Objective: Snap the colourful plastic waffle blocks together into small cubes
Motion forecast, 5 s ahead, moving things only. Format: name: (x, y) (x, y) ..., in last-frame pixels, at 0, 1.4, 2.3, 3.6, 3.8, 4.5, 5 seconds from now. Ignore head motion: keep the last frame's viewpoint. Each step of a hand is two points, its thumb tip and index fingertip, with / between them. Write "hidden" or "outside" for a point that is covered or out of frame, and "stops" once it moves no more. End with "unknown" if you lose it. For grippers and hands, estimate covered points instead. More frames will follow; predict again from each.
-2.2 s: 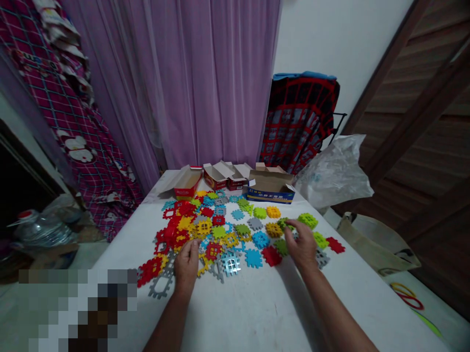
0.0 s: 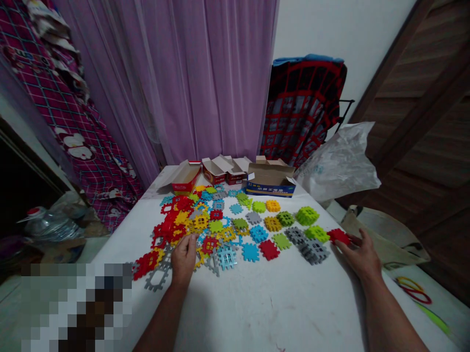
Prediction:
solid red waffle block: (269, 249) (269, 249) hidden (268, 250) (269, 249) (338, 238) (341, 237)
right hand: (335, 237)/(359, 227) (331, 240)/(344, 229) (243, 221)/(239, 218) (267, 256)/(277, 243) (267, 256)/(274, 242) (349, 242)/(366, 235) (338, 239)/(352, 232)

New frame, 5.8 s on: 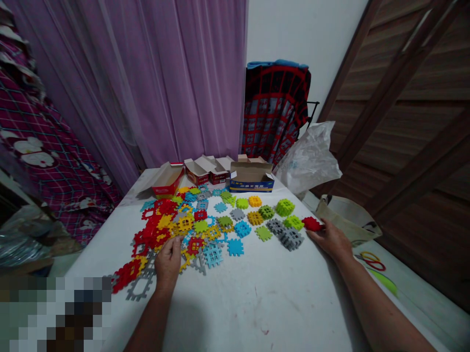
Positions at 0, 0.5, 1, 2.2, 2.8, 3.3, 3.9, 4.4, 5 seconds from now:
red window waffle block: (201, 215) (201, 215) (201, 215) (201, 215) (201, 215) (199, 216) (198, 216) (235, 212) (323, 239)
right hand: (307, 229)/(318, 219) (305, 228)/(314, 217) (318, 234)/(314, 233) (324, 231)/(319, 229) (210, 221)/(204, 212) (204, 221)/(200, 212) (196, 219)/(200, 215) (235, 218)/(237, 205) (321, 244)/(333, 230)

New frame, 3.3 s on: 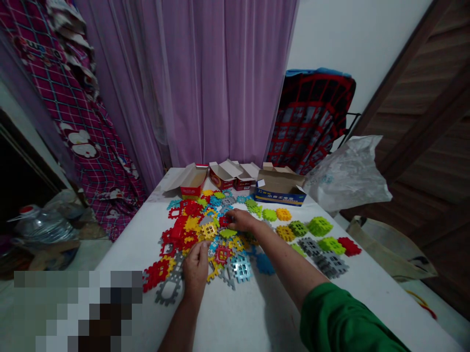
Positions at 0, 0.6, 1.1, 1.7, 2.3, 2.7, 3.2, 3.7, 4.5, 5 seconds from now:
red window waffle block: (225, 221) (224, 221) (268, 223) (368, 268) (362, 264) (361, 261) (354, 251) (356, 257) (359, 261) (359, 261)
right hand: (229, 227)/(225, 217) (222, 224)/(224, 220) (267, 229)/(268, 215) (365, 274)/(380, 260) (360, 267)/(373, 258) (356, 263)/(371, 254) (350, 255)/(363, 247) (353, 261)/(367, 252) (385, 260)/(380, 251) (241, 248)/(236, 246)

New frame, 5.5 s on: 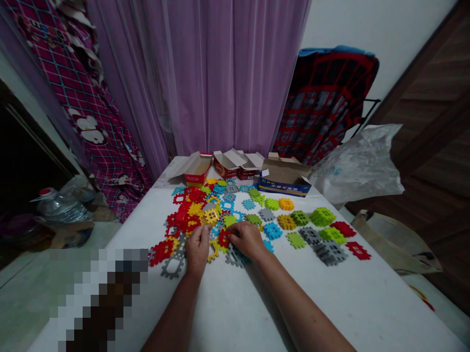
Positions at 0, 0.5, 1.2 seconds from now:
red window waffle block: (225, 239) (246, 231) (245, 230)
right hand: (232, 236)/(227, 234) (259, 233)/(253, 231) (249, 239)/(246, 224)

